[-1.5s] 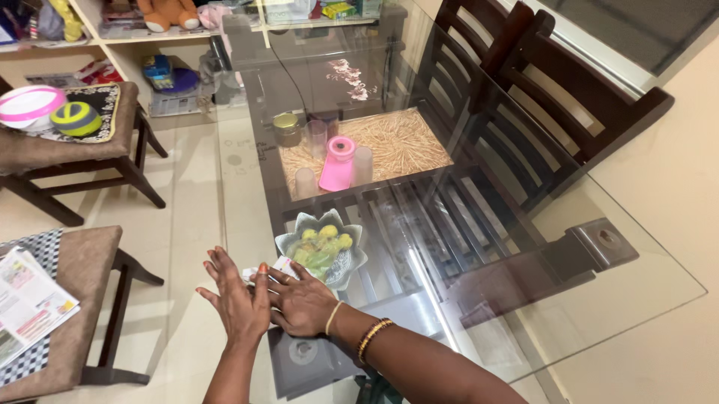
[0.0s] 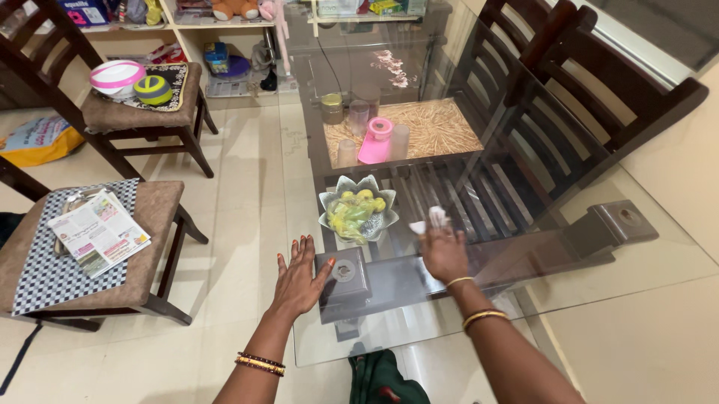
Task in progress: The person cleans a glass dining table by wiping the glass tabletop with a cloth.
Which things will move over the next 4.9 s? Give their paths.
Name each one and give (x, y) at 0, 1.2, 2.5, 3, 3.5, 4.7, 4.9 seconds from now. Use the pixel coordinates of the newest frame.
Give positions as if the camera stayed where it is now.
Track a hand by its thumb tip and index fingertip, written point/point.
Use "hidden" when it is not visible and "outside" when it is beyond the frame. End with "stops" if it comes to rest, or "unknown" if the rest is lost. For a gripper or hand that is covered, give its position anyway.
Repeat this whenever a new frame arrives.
white wiping cloth: (433, 221) (499, 226) (522, 196) (426, 148) (406, 141) (568, 153) (492, 144)
left hand: (332, 262)/(306, 236) (356, 265)/(333, 234) (396, 215)/(365, 193) (399, 203)/(374, 183) (387, 207)/(363, 187) (439, 170)/(415, 151) (439, 169)/(417, 150)
right hand: (422, 238)/(430, 215) (479, 236)/(495, 217) (512, 212)/(518, 190) (417, 159)/(419, 142) (409, 154)/(400, 140) (555, 152)/(573, 146) (481, 154)/(485, 140)

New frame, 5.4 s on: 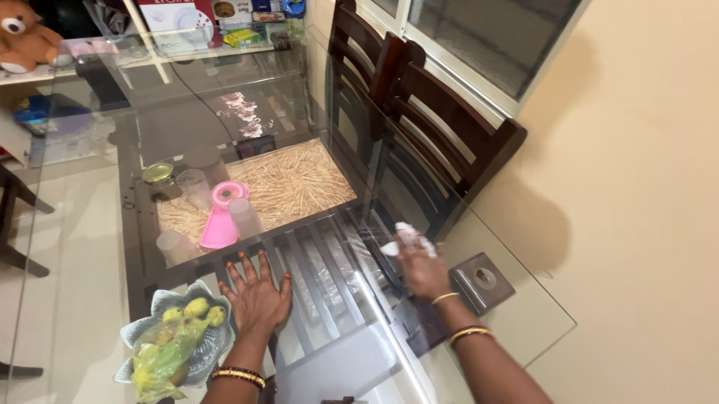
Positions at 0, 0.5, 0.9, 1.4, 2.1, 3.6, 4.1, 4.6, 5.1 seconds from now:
white wiping cloth: (407, 240) (501, 285) (364, 316) outside (395, 371) (433, 391) outside outside (243, 288)
left hand: (286, 275)/(258, 252) (285, 302)/(260, 271) (280, 378)/(257, 332) outside/(226, 402) outside/(269, 387) outside outside outside outside
right hand: (401, 256)/(400, 233) (485, 292)/(495, 273) (350, 335)/(359, 304) outside (389, 401)/(389, 363) outside/(437, 380) outside outside (216, 303)/(236, 270)

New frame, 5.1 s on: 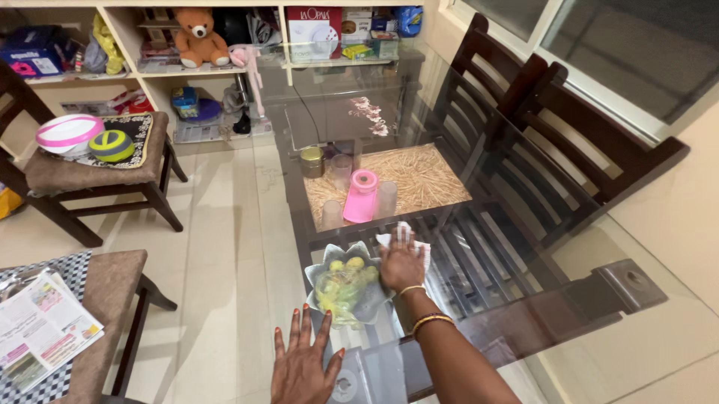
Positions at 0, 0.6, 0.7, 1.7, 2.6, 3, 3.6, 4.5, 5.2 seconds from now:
white wiping cloth: (402, 241) (379, 302) (420, 316) (359, 241) (302, 189) (380, 248) (278, 206) (370, 255) (398, 186)
left hand: (340, 353)/(325, 314) (324, 358)/(317, 311) (318, 362)/(314, 312) (282, 309)/(300, 268) (282, 198)/(287, 178) (278, 190)/(287, 169) (276, 189)/(286, 168) (274, 187)/(291, 165) (313, 136)/(320, 121)
right hand: (382, 248)/(396, 227) (367, 325)/(373, 299) (406, 337)/(418, 314) (345, 257)/(355, 235) (285, 202)/(300, 187) (356, 251)/(384, 242) (259, 204)/(286, 200) (354, 241)/(384, 251) (383, 192)/(403, 186)

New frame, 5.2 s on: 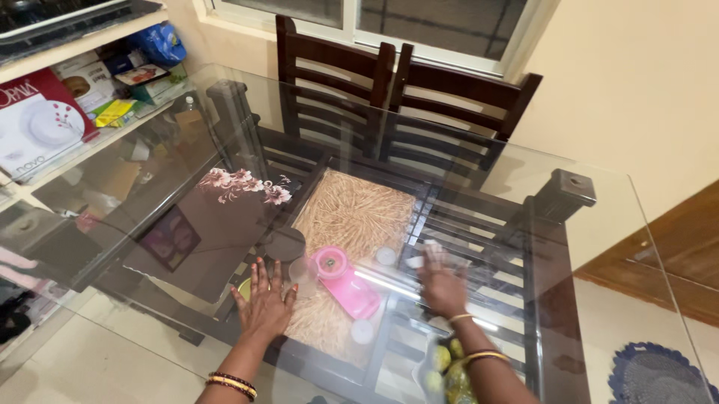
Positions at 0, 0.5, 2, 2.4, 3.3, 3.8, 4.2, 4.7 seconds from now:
white wiping cloth: (428, 254) (517, 283) (281, 296) (351, 330) (387, 361) (267, 352) outside (151, 304)
left hand: (295, 287)/(276, 261) (270, 259)/(256, 233) (242, 279)/(241, 251) (240, 286)/(235, 258) (232, 312)/(223, 277) (221, 311)/(218, 278) (157, 289)/(150, 253) (154, 283)/(152, 254)
right hand: (425, 271)/(428, 248) (499, 284)/(523, 273) (266, 321)/(275, 290) (337, 359)/(348, 325) (357, 367)/(386, 345) (244, 379)/(256, 342) outside/(399, 400) (127, 334)/(142, 307)

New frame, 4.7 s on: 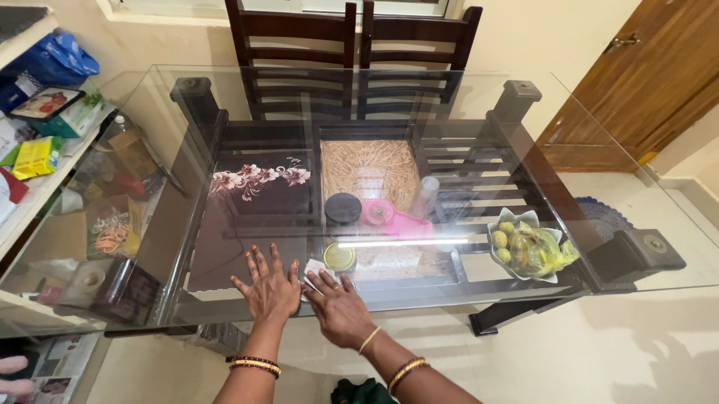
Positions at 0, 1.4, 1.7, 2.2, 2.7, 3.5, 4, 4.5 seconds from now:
white wiping cloth: (317, 274) (354, 186) (415, 155) (529, 161) (493, 143) (406, 105) (481, 109) (314, 107)
left hand: (295, 263)/(270, 243) (336, 198)/(319, 181) (335, 201)/(317, 181) (338, 188)/(310, 174) (368, 154)/(349, 137) (363, 152)/(347, 135) stops
right hand: (316, 303)/(306, 281) (356, 203)/(347, 190) (410, 169)/(407, 153) (520, 166)/(527, 155) (478, 146)/(493, 139) (409, 112)/(399, 104) (472, 116)/(481, 116) (317, 116)/(311, 110)

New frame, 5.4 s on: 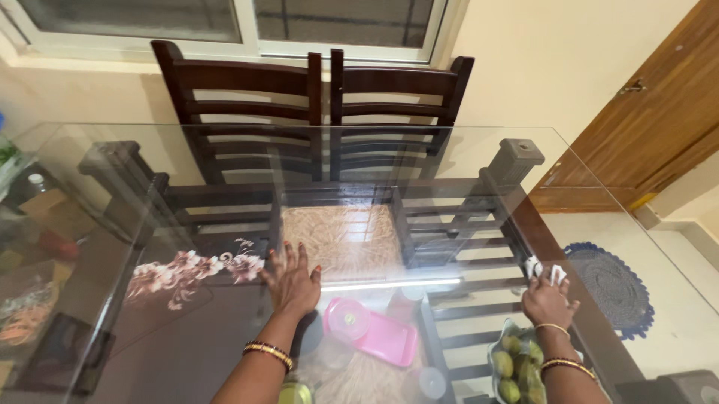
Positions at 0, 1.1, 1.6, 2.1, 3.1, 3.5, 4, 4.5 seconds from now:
white wiping cloth: (544, 272) (326, 275) (293, 313) (192, 375) outside outside outside outside
left hand: (318, 268)/(299, 244) (104, 327)/(95, 300) (108, 327)/(97, 302) (144, 362)/(129, 327) outside outside outside outside
right hand: (533, 282)/(547, 267) (321, 311)/(325, 300) (273, 341)/(287, 309) outside/(191, 382) outside outside outside/(478, 391) outside

